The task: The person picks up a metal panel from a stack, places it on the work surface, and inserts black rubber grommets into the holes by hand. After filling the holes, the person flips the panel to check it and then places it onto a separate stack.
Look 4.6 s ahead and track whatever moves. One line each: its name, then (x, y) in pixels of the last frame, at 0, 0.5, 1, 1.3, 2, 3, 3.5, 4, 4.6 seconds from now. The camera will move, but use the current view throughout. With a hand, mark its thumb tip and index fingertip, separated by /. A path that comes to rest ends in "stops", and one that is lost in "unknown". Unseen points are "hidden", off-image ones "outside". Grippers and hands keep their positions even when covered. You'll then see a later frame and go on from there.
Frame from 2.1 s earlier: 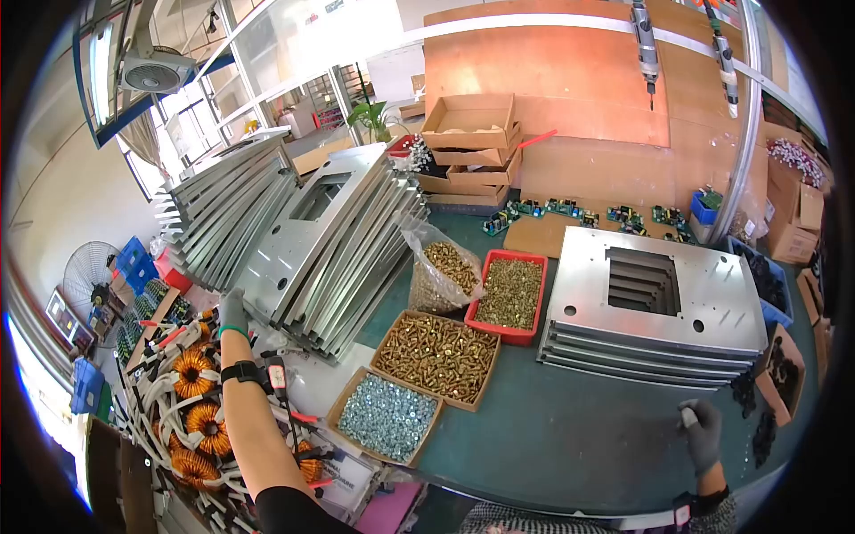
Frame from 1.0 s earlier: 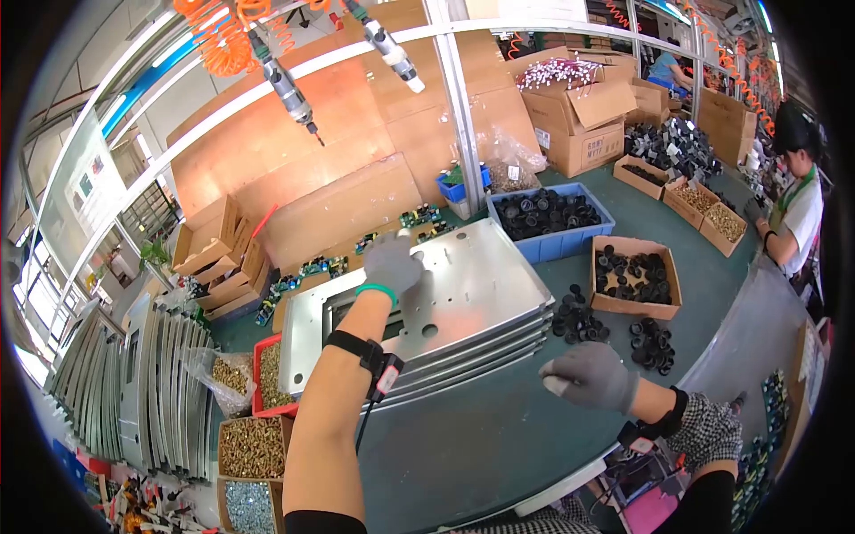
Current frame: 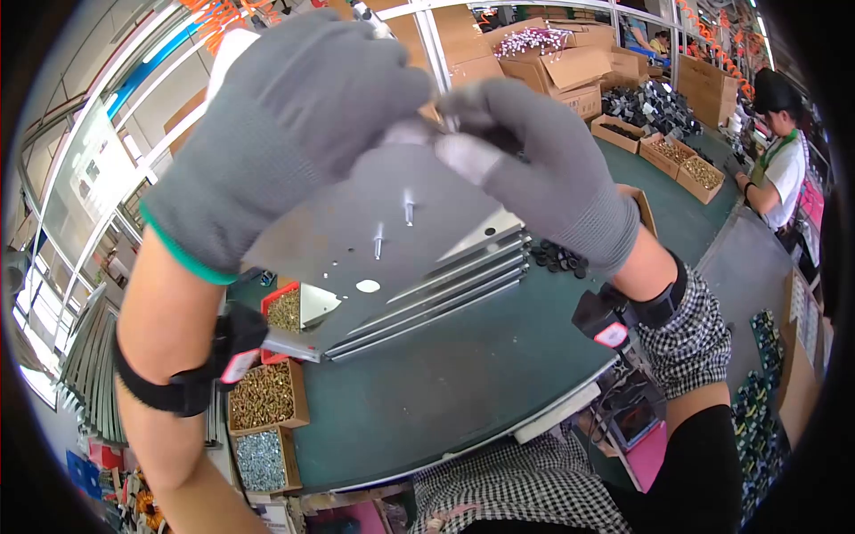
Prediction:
silver metal panel: (367, 240) (454, 341) (449, 401) (470, 403) (488, 402) (486, 403) (481, 402) (471, 404) (471, 401)
black rubber grommet: hidden hidden hidden (528, 318) (429, 355) (431, 354) stops
left hand: (372, 116)/(396, 79) (255, 343)/(270, 343) (328, 422)/(339, 424) (353, 419)/(361, 418) (362, 416)/(369, 409) stops
right hand: (469, 129)/(467, 110) (605, 248)/(598, 249) (619, 281)/(617, 269) (535, 313)/(526, 309) (438, 359)/(431, 349) (440, 355)/(434, 350) (444, 350)/(435, 331) (537, 273)/(540, 268) (555, 300)/(549, 294)

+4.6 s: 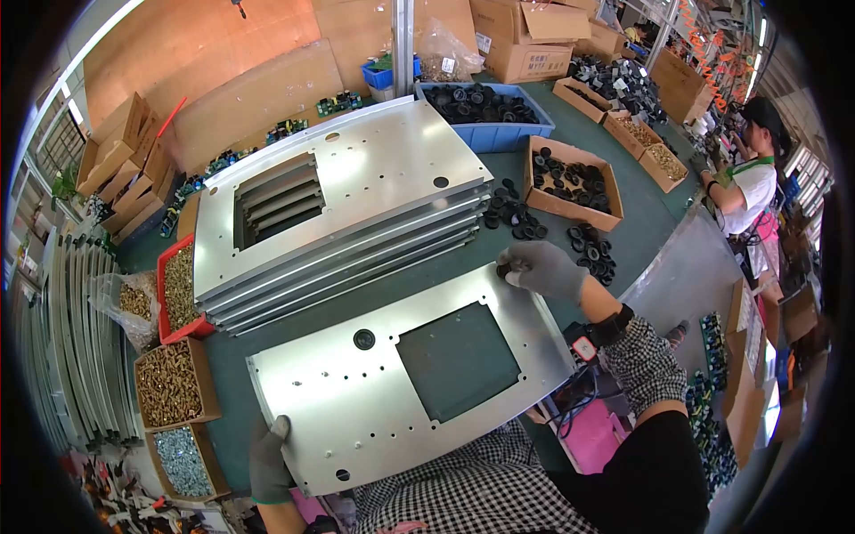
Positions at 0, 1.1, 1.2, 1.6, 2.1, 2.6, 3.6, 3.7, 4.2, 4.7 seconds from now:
silver metal panel: (401, 378) (407, 383) (408, 382) (414, 383) (426, 361) (428, 343) (428, 336) (429, 338) (136, 347) (53, 357)
black rubber grommet: (363, 339) (371, 345) (370, 346) (371, 346) (371, 332) (363, 331) (371, 324) (376, 323) (52, 335) hidden
black rubber grommet: (504, 271) (514, 286) (514, 288) (512, 293) (493, 297) (468, 303) (484, 290) (489, 286) (86, 136) hidden
black rubber grommet: hidden hidden hidden hidden (490, 220) (375, 440) (377, 436) (376, 438) (166, 505) (67, 411)
left hand: (282, 418)/(287, 402) (284, 424)/(284, 402) (283, 425)/(283, 403) (282, 425)/(282, 401) (283, 410)/(289, 387) (290, 400)/(294, 376) (295, 395)/(296, 373) (299, 395)/(297, 374) unknown
right hand: (512, 277)/(504, 267) (515, 245)/(521, 229) (516, 234)/(521, 220) (523, 236)/(523, 224) (478, 284)/(474, 266) (361, 463)/(352, 452) (362, 455)/(356, 439) (360, 459)/(356, 445) (504, 334)/(504, 330) (373, 279)/(372, 273)

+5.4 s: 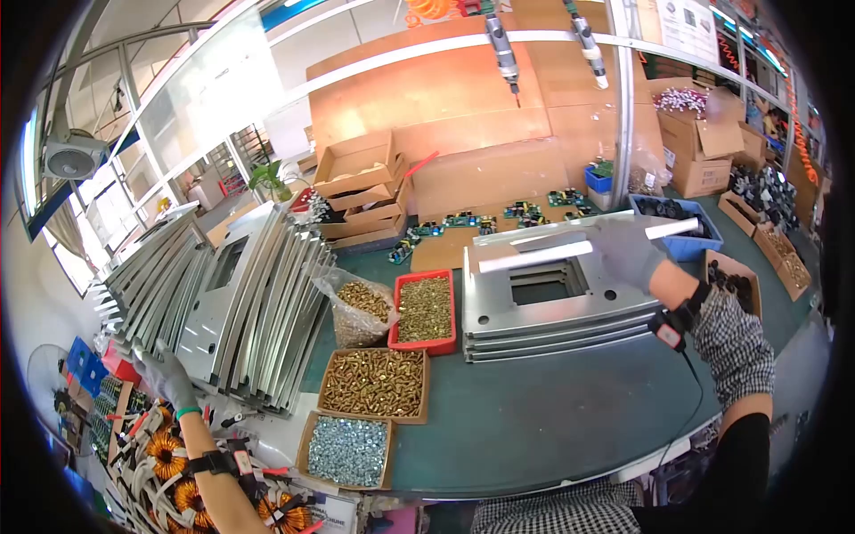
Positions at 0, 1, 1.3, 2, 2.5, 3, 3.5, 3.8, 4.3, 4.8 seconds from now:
silver metal panel: (574, 267) (590, 353) (576, 420) (590, 435) (591, 436) (591, 436) (596, 452) (593, 453) (590, 448) (565, 438)
black rubber grommet: hidden hidden hidden (644, 344) (590, 382) (584, 386) (598, 405) (596, 403) (591, 402) (558, 392)
black rubber grommet: hidden hidden hidden hidden (611, 356) (611, 356) (611, 356) (611, 356) (640, 358) (668, 360)
left hand: (156, 340)/(133, 340) (459, 428)/(472, 407) (489, 442)/(494, 431) (497, 428)/(502, 436) (498, 428)/(500, 432) (504, 427)/(502, 433) (508, 434)/(502, 433) (506, 431)/(502, 432) (500, 434)/(498, 435) (481, 435)/(480, 431)
right hand: (603, 253)/(595, 240) (739, 334)/(738, 323) (727, 334)/(731, 326) (649, 350)/(648, 342) (600, 390)/(591, 375) (592, 392)/(587, 381) (601, 404)/(611, 395) (683, 329)/(687, 323) (626, 346)/(628, 336) (673, 364)/(666, 354)

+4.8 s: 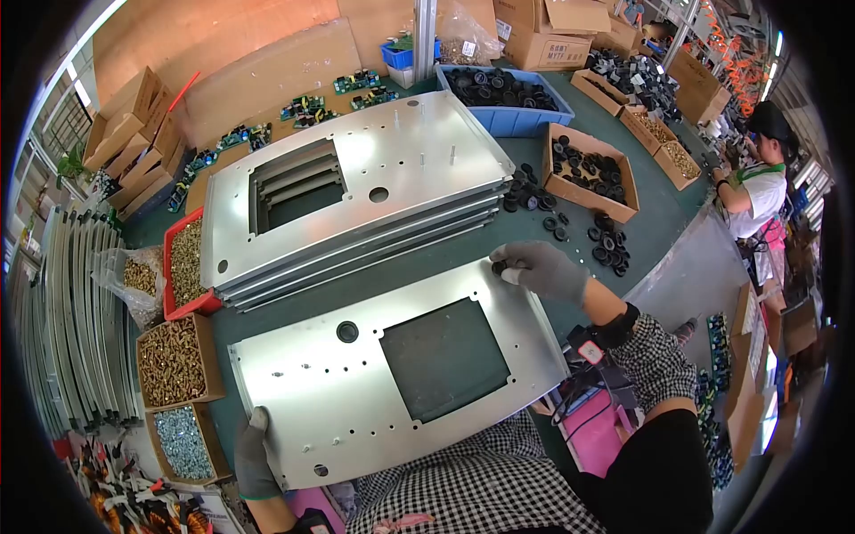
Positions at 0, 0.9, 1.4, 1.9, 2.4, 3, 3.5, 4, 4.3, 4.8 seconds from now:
silver metal panel: (387, 376) (388, 370) (390, 373) (396, 378) (400, 381) (398, 386) (381, 382) (371, 388) (385, 381) (396, 368)
black rubber grommet: (347, 331) (347, 336) (346, 336) (357, 326) (370, 307) (369, 309) (366, 311) (363, 315) (371, 310) (381, 301)
black rubber grommet: (500, 268) (494, 269) (506, 266) (504, 266) (507, 255) (504, 258) (488, 267) (475, 280) (488, 272) (508, 261)
black rubber grommet: hidden hidden hidden hidden hidden hidden (345, 456) (351, 452) (355, 449) (358, 444)
left hand: (259, 411)/(271, 398) (263, 411)/(271, 406) (261, 414)/(268, 403) (263, 411)/(277, 404) (273, 396)/(296, 378) (277, 397)/(303, 381) (285, 394)/(306, 382) (285, 391)/(295, 371) (292, 387)/(299, 371) (298, 383)/(299, 367)
right hand: (507, 275)/(495, 260) (511, 272)/(498, 265) (503, 267)/(505, 254) (543, 220)/(549, 211) (552, 239)/(553, 224) (546, 230)/(541, 222) (351, 462)/(339, 449) (373, 460)/(350, 446) (374, 450)/(354, 439) (362, 440)/(355, 426)

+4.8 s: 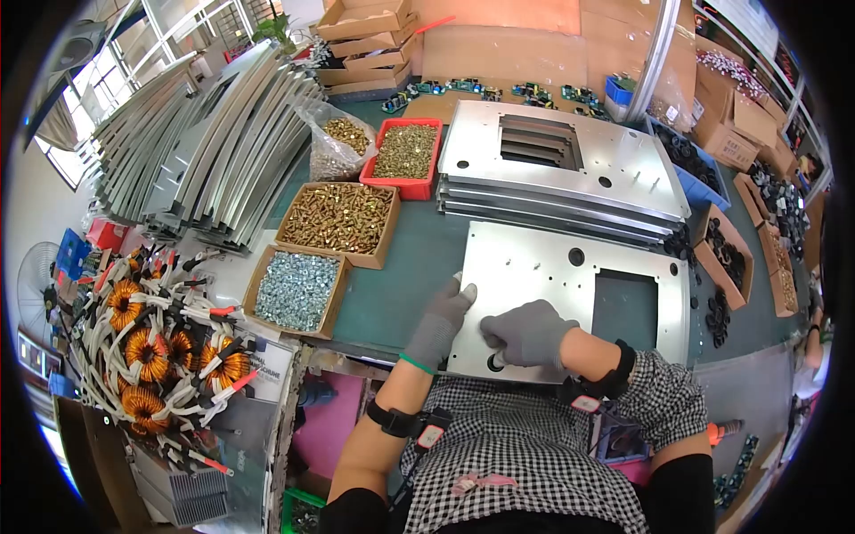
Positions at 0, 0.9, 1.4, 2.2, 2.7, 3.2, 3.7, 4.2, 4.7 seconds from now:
silver metal panel: (581, 302) (176, 128) (197, 119) (214, 60) hidden hidden hidden hidden hidden
silver metal panel: (572, 154) (572, 154) (574, 158) (635, 93) (509, 188) (535, 322) (550, 326) stops
black rubber grommet: (494, 362) (174, 168) (179, 187) hidden hidden hidden hidden hidden hidden
black rubber grommet: hidden hidden hidden hidden hidden (708, 288) (553, 264) stops
left hand: (474, 286)/(469, 280) (152, 195)/(149, 197) (151, 207)/(156, 213) (498, 215)/(477, 144) (353, 193)/(376, 190) (445, 263)/(456, 268) (451, 276)/(457, 279) (454, 272)/(457, 274) (455, 278)/(455, 271)
right hand: (503, 358)/(500, 346) (578, 247)/(580, 238) (557, 204)/(559, 166) unknown

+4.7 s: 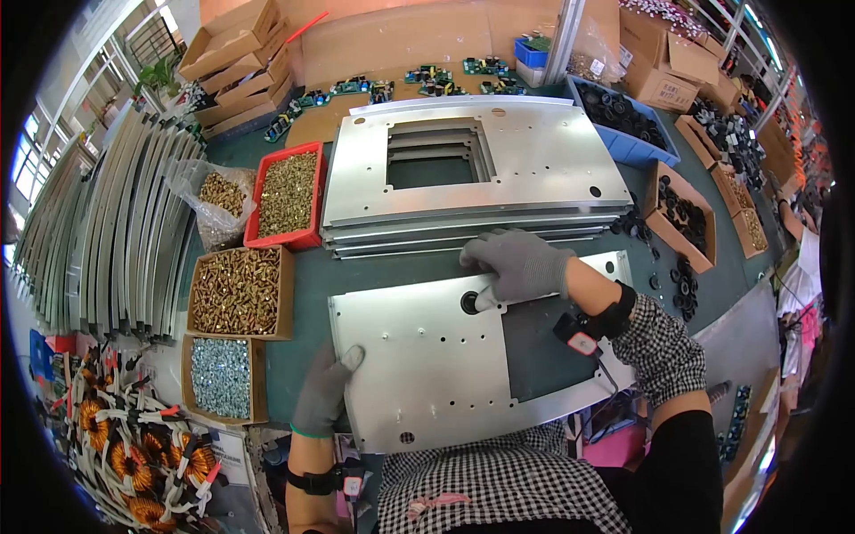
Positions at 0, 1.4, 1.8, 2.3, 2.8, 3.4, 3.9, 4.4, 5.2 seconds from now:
silver metal panel: (488, 358) (503, 360) (505, 362) (504, 362) (528, 366) (512, 358) (519, 353) (527, 346) (87, 221)
black rubber grommet: (470, 303) (474, 312) (476, 313) (475, 316) (506, 306) (506, 296) (512, 290) (517, 287) (35, 208)
black rubber grommet: hidden (613, 289) (612, 290) (626, 295) (638, 289) (618, 292) (624, 288) (630, 282) (80, 51)
black rubber grommet: hidden hidden hidden hidden (638, 266) (443, 422) (442, 420) (450, 419) (110, 331)
left hand: (359, 350)/(363, 330) (366, 350)/(370, 334) (368, 352)/(373, 335) (366, 353)/(369, 330) (386, 347)/(391, 328) (397, 333)/(400, 304) (402, 327)/(397, 301) (409, 325)/(401, 303) (47, 342)/(45, 328)
right hand: (477, 301)/(470, 269) (620, 294)/(616, 283) (620, 287)/(617, 267) (635, 292)/(636, 277) (643, 270)/(635, 264) (450, 428)/(443, 413) (454, 427)/(446, 412) (463, 413)/(451, 401) (503, 372)/(499, 367)

